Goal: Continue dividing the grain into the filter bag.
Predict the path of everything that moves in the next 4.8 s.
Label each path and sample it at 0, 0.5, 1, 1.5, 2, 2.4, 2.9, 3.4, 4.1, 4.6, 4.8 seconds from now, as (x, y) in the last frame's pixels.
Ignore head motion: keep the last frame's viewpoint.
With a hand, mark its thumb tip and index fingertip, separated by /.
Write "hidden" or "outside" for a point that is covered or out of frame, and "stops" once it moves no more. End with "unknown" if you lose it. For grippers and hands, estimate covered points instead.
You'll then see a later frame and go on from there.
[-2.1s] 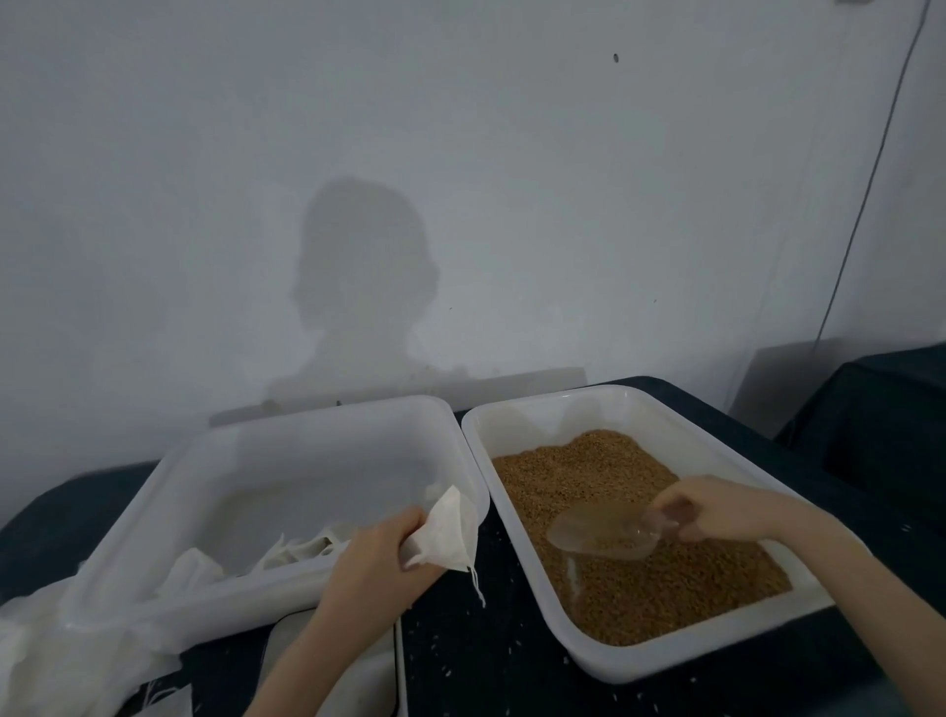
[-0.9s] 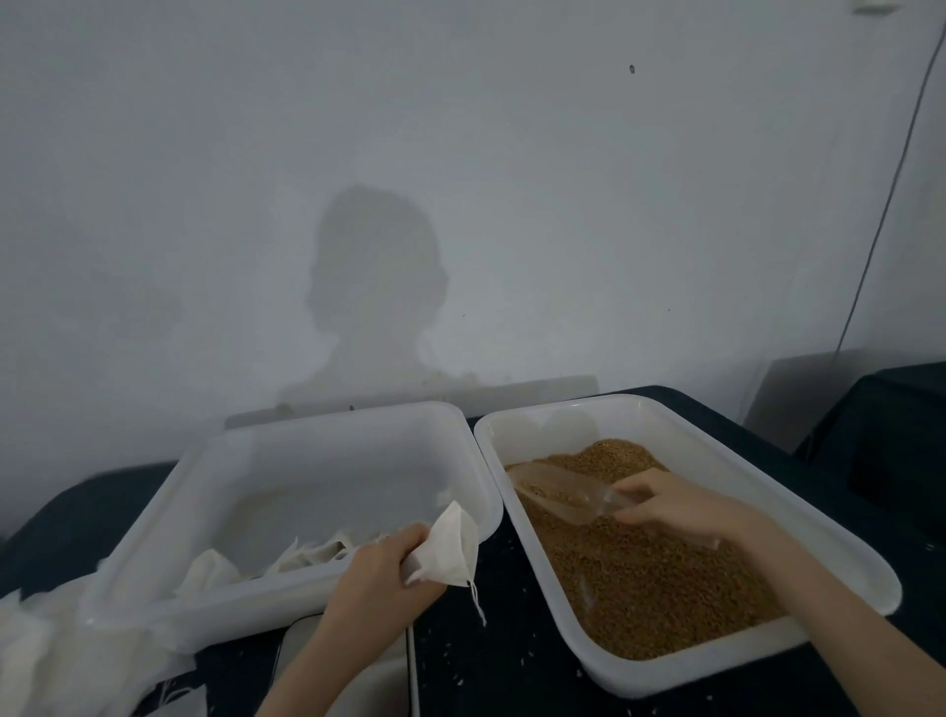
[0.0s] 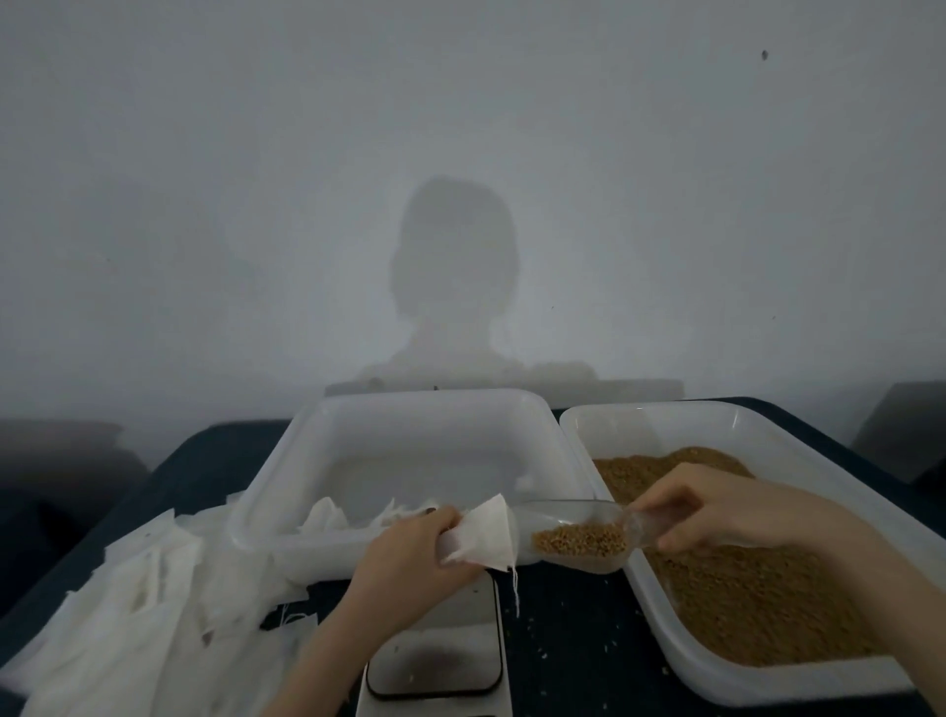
clear plastic scoop: (588, 535) (556, 540) (535, 495) (536, 466) (667, 482) (733, 534) (677, 500) (695, 488) (612, 535) (571, 492) (560, 478)
white filter bag: (483, 537) (479, 545) (477, 524) (492, 513) (511, 532) (531, 546) (529, 551) (533, 553) (527, 555) (526, 536) (529, 527)
left hand: (486, 558)/(455, 555) (501, 571)/(488, 508) (508, 541)/(483, 496) (523, 522)/(495, 498) (550, 557)/(520, 526) (562, 571)/(539, 529) (559, 575)/(542, 535) (569, 580)/(546, 536) (575, 584)/(546, 538) (573, 551)/(536, 523) (569, 538)/(531, 514)
right hand: (652, 545)/(615, 539) (607, 547)/(576, 538) (561, 468)/(549, 441) (568, 428)/(535, 409) (711, 492)/(691, 460) (771, 537)/(761, 537) (709, 528)/(694, 499) (749, 524)/(719, 486) (653, 547)/(630, 518) (650, 447)/(597, 445) (621, 425)/(588, 439)

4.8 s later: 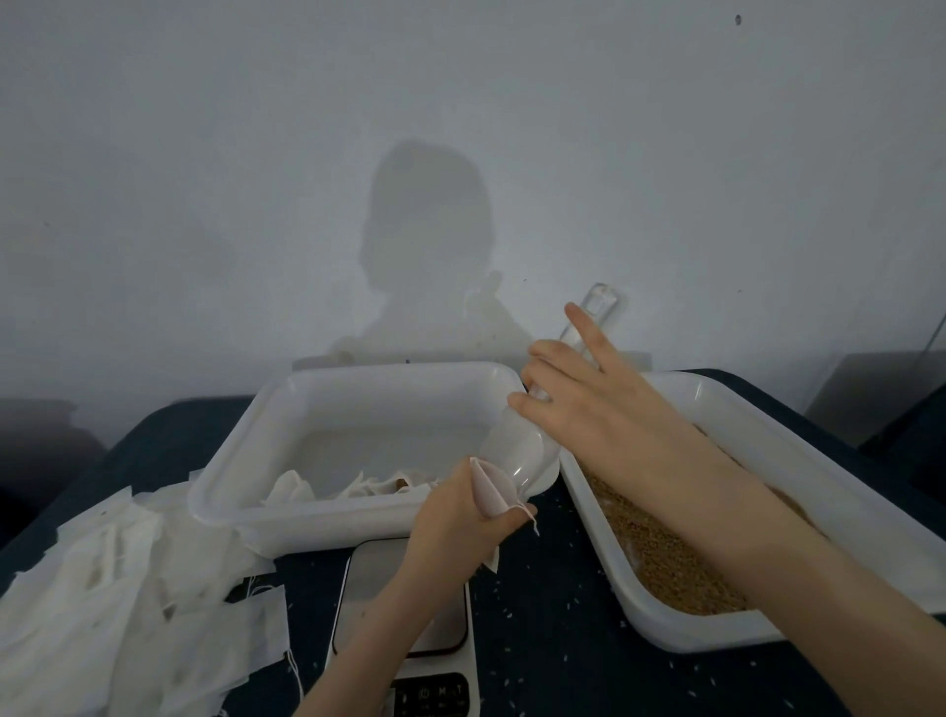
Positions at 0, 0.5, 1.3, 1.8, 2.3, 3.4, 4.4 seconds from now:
clear plastic scoop: (522, 444) (539, 459) (598, 498) (636, 523) stops
white filter bag: (495, 494) (465, 494) (408, 553) (387, 550) (389, 546) (382, 542) (407, 410)
left hand: (533, 504)/(496, 481) (498, 490)/(471, 486) (417, 541)/(407, 550) (379, 602)/(379, 523) (311, 575)/(322, 567) (304, 586)/(314, 583) (314, 582)/(323, 582)
right hand: (581, 390)/(551, 406) (583, 449)/(571, 436) (562, 477)/(585, 494) (455, 555)/(447, 540) (504, 554)/(486, 549) (381, 534)/(392, 527) (413, 372)/(409, 374)

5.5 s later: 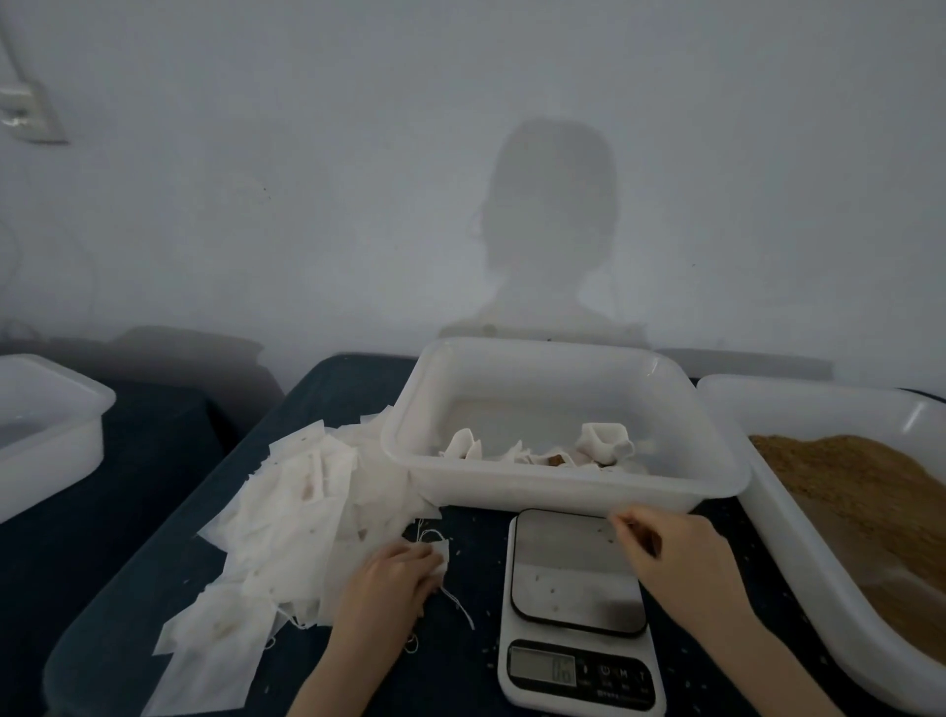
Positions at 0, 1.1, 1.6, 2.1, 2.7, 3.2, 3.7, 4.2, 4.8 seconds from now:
clear plastic scoop: (848, 544) (848, 544) (848, 544) (848, 544) (848, 544) (848, 544) (848, 542) (881, 521) (824, 501)
white filter bag: (433, 557) (559, 533) (593, 518) (595, 517) (582, 526) (611, 505) (667, 506) (718, 520) (724, 539)
left hand: (445, 578)/(453, 561) (584, 549)/(574, 497) (595, 511)/(593, 527) (578, 497)/(566, 522) (613, 494)/(602, 496) (624, 530)/(610, 493) (683, 528)/(672, 506) (731, 549)/(726, 530) (732, 566)/(723, 550)
right hand: (612, 528)/(610, 535) (564, 521)/(569, 545) (582, 514)/(589, 528) (604, 510)/(626, 516) (588, 508)/(596, 514) (632, 510)/(633, 506) (869, 538)/(881, 538) (938, 558)/(942, 554) (848, 511)/(885, 526)

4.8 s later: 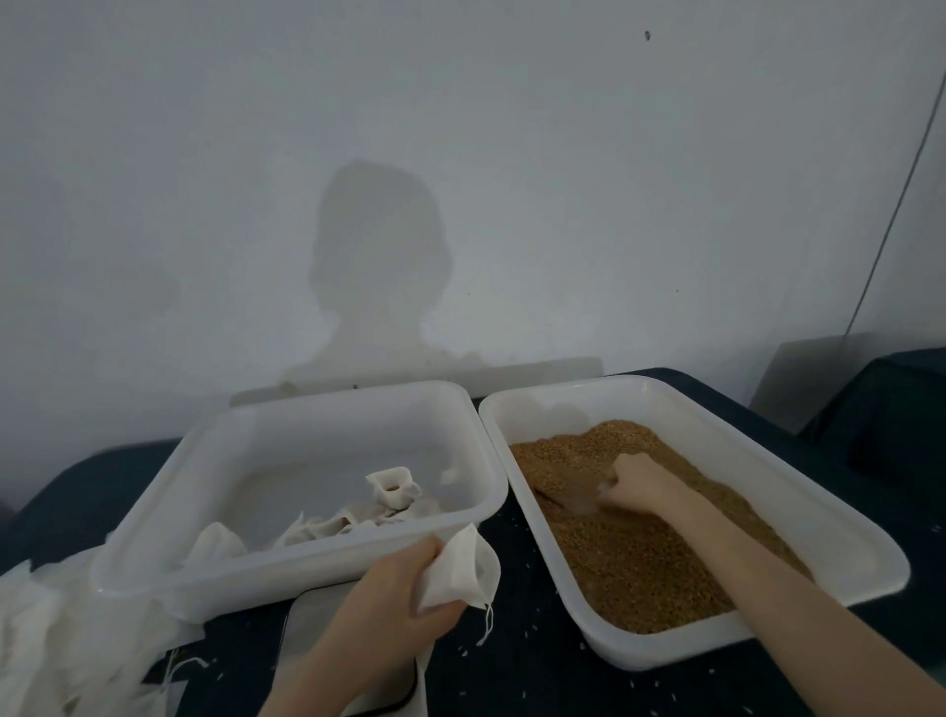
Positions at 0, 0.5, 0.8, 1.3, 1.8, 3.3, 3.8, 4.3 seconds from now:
clear plastic scoop: (576, 492) (569, 460) (528, 475) (470, 544) (458, 557) (518, 482) (575, 515) (572, 525)
white filter bag: (460, 572) (440, 567) (408, 555) (380, 564) (390, 574) (380, 563) (387, 600) (358, 619)
left hand: (466, 599)/(461, 583) (449, 595)/(440, 581) (421, 582)/(411, 569) (398, 593)/(388, 562) (411, 603)/(397, 521) (382, 546)/(387, 546) (356, 601)/(370, 609) (325, 662)/(328, 604)
right hand: (597, 495)/(619, 501) (596, 479)/(603, 488) (568, 485)/(557, 480) (523, 545)/(501, 533) (502, 555)/(501, 554) (553, 507)/(552, 488) (594, 524)/(614, 531) (428, 575)/(423, 579)

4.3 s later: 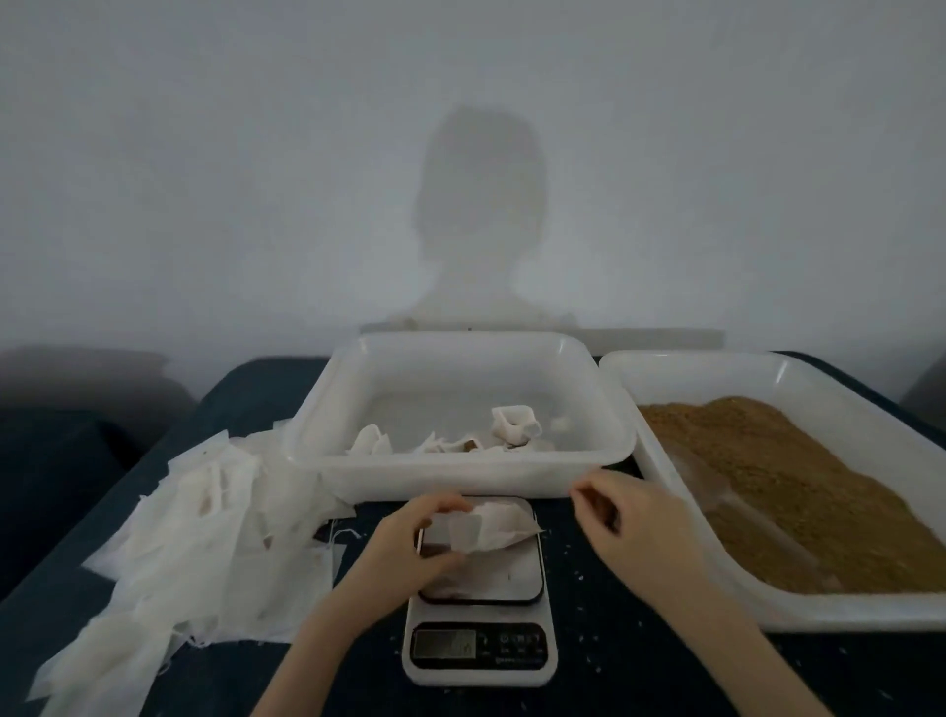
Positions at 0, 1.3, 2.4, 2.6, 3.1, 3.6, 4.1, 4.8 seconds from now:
white filter bag: (489, 528) (490, 533) (513, 388) (513, 438) stops
white filter bag: hidden hidden hidden hidden (248, 587) (303, 534) (359, 525) (455, 510)
left hand: (466, 554)/(474, 507) (409, 528)/(404, 504) (411, 533)/(408, 512) (413, 533)/(408, 512) (359, 549)/(358, 519) (291, 530)/(307, 505) (403, 496)/(418, 471) (447, 493)/(428, 426)
right hand: (570, 499)/(565, 502) (563, 524)/(552, 523) (516, 374)/(507, 379) (518, 441)/(500, 447) (483, 439)/(466, 454) (428, 533)/(408, 555) (400, 514)/(376, 515) (468, 495)/(480, 525)

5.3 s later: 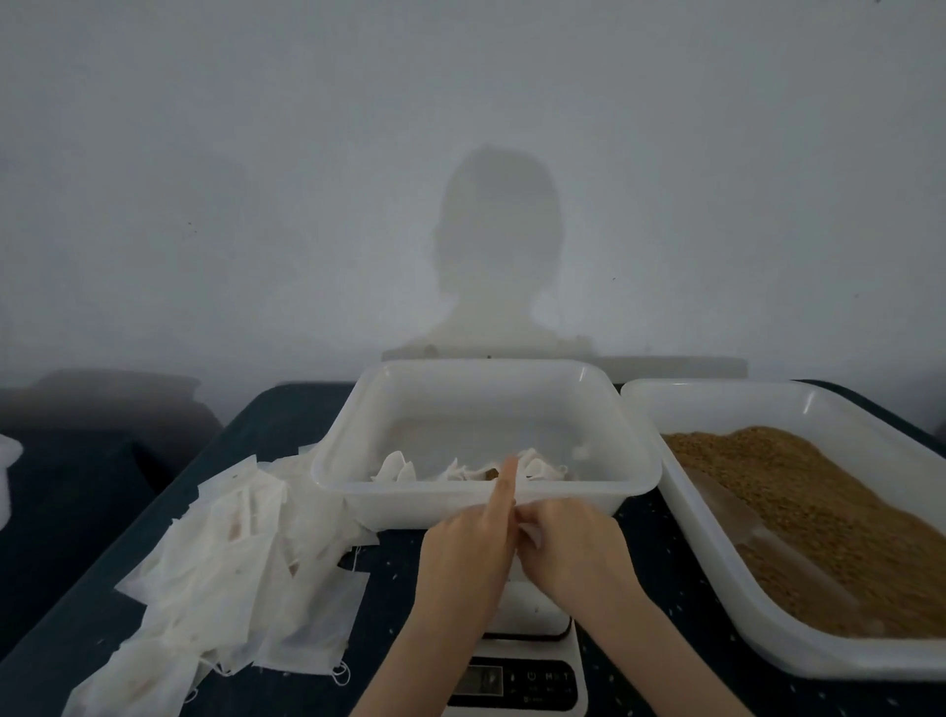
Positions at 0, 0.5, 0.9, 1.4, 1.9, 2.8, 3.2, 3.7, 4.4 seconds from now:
clear plastic scoop: (735, 514) (735, 514) (735, 514) (735, 514) (743, 514) (719, 446) (691, 455) (643, 532) (628, 524)
white filter bag: (517, 569) (522, 523) (539, 537) (575, 526) (604, 540) (591, 551) (564, 535) (540, 538) (551, 542)
left hand: (512, 549)/(514, 476) (558, 584)/(537, 470) (565, 572)/(566, 507) (597, 557)/(583, 532) (622, 572)/(603, 555) (613, 568)/(581, 551) (587, 564)/(579, 541) (569, 569)/(548, 533) (582, 569)/(567, 507)
right hand: (512, 517)/(489, 511) (530, 518)/(528, 515) (551, 541)/(540, 527) (701, 470)/(693, 479) (793, 543)/(794, 537) (746, 467)/(746, 456) (756, 484)/(732, 451) (735, 548)/(683, 513) (688, 512)/(643, 485)

